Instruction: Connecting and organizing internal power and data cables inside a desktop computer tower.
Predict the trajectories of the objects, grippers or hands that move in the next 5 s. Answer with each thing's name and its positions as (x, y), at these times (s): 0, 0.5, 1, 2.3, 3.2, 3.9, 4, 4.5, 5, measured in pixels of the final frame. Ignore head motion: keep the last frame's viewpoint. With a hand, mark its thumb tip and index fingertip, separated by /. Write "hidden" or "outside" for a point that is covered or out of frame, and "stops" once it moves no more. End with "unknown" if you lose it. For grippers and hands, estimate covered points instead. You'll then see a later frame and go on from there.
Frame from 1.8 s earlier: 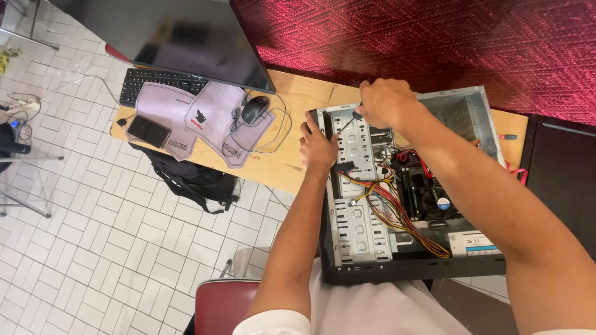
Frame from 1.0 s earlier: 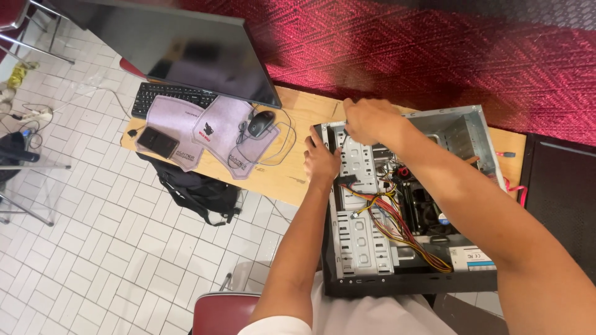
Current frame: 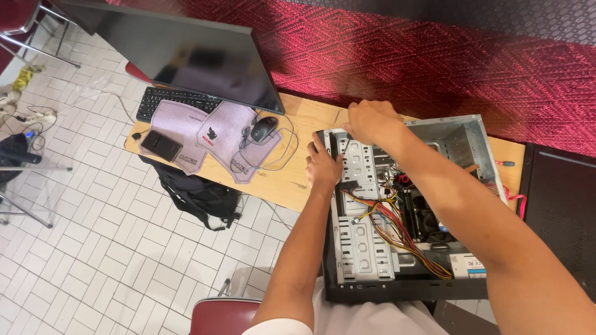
screwdriver with dark green handle: (349, 139) (345, 126) (342, 126) (354, 131) (340, 127) (340, 129) (339, 129) (341, 126) (347, 129)
left hand: (342, 157)/(313, 135) (353, 157)/(341, 141) (347, 148)/(343, 148) (353, 142)/(348, 145) (346, 140)/(343, 144) (346, 141)/(346, 149) (345, 141)/(342, 154) (346, 141)/(342, 149) (352, 142)/(346, 145)
right hand: (348, 125)/(357, 112) (342, 129)/(351, 111) (331, 126)/(347, 119) (481, 176)/(501, 177) (481, 177)/(496, 185) stops

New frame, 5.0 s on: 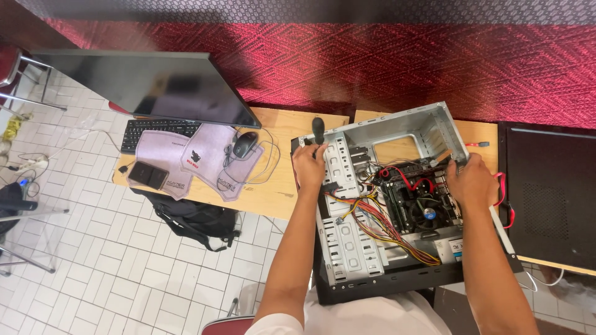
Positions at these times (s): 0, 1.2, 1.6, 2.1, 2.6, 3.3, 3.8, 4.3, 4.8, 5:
left hand: (325, 145)/(321, 148) (315, 147)/(322, 147) (325, 146)/(315, 143) (317, 147)/(322, 146) (318, 146)/(316, 156) (319, 145)/(315, 147) (327, 146)/(319, 155) (321, 147)/(322, 146) (317, 147)/(312, 138) (321, 144)/(315, 149)

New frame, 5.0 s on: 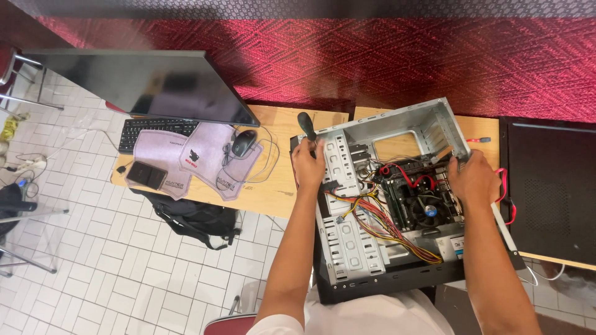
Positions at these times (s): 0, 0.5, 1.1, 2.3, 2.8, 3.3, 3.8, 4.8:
screwdriver with dark green handle: (307, 129) (320, 130) (311, 133) (301, 154) (430, 221) (497, 231) (497, 228) (487, 226)
left hand: (321, 142)/(315, 147) (317, 146)/(325, 153) (318, 144)/(317, 152) (307, 148)/(319, 154) (406, 236)/(401, 234) (363, 180)/(331, 160) (359, 180)/(333, 168) (371, 183)/(346, 159)
right hand: (455, 158)/(469, 165) (455, 158)/(469, 164) (455, 158)/(471, 163) (459, 159)/(474, 153) (430, 214)/(431, 205) (525, 222)/(525, 223) (518, 216)/(527, 225) (514, 214)/(514, 218)

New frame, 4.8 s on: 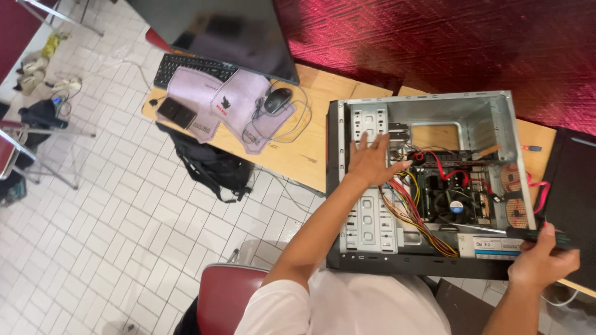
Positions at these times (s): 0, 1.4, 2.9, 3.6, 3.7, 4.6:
screwdriver with dark green handle: (517, 234) (522, 234) (519, 235) (583, 255) (575, 262) (564, 239)
left hand: (411, 162)/(387, 134) (405, 156)/(380, 136) (403, 168)/(386, 149) (404, 178)/(390, 151) (397, 200)/(390, 166) (374, 185)/(371, 183)
right hand: (552, 227)/(550, 231) (541, 226)/(536, 232) (541, 227)/(536, 237) (584, 263)/(589, 271) (568, 266)/(574, 273) (555, 245)/(561, 256)

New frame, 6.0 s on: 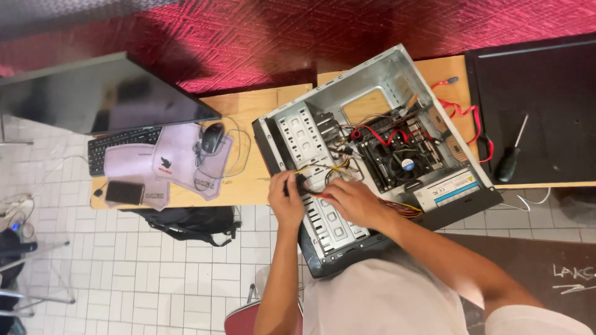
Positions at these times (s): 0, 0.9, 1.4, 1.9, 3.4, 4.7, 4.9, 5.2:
bundle of multicolored power cables: (340, 190) (354, 225) (356, 206) (354, 203) (358, 195) stops
red SATA data cable: (385, 141) (385, 141) (385, 141) (381, 144) (354, 100) (376, 117) (374, 116) (369, 117)
left hand: (291, 176)/(295, 173) (298, 178)/(298, 175) (297, 179)/(296, 174) (273, 181)/(279, 177) (357, 85)/(358, 89) (316, 43)/(319, 48) (329, 65)/(325, 73) (326, 63)/(322, 69)
right hand: (325, 199)/(323, 193) (356, 215)/(367, 228) (375, 176)/(376, 166) (392, 143)/(400, 142) (359, 101)/(362, 92) (372, 98)/(364, 92) stops

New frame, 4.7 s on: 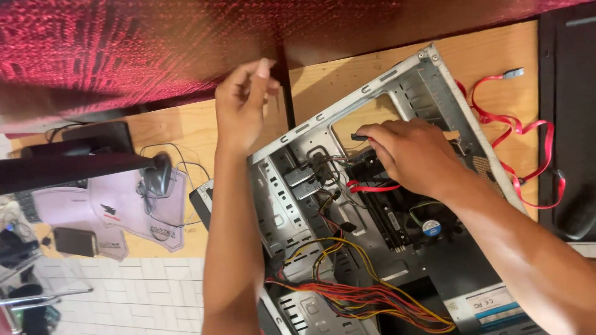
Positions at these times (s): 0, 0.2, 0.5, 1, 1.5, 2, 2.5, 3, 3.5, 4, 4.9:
bundle of multicolored power cables: (361, 294) (361, 294) (361, 294) (361, 294) (358, 299) (354, 290) (351, 267) (359, 259) (359, 267) (359, 266) (355, 259)
red SATA data cable: (384, 188) (380, 188) (372, 190) (381, 199) stops
left hand: (265, 68)/(274, 66) (296, 99)/(294, 98) (290, 101)/(288, 91) (291, 101)/(289, 96) (286, 101)/(280, 85) (286, 103)/(281, 94) (290, 104)/(284, 92) (282, 95)/(275, 90) (300, 105)/(286, 93) (296, 102)/(284, 92) (293, 102)/(282, 91)
right hand: (377, 145)/(362, 134) (374, 144)/(364, 126) (373, 154)/(365, 130) (336, 221)/(375, 244) (343, 231)/(327, 218) (347, 194)/(347, 177) (353, 155)/(361, 156) (358, 162)/(356, 166) (337, 145)/(347, 156) (331, 153)/(325, 146) (331, 163)/(318, 162)

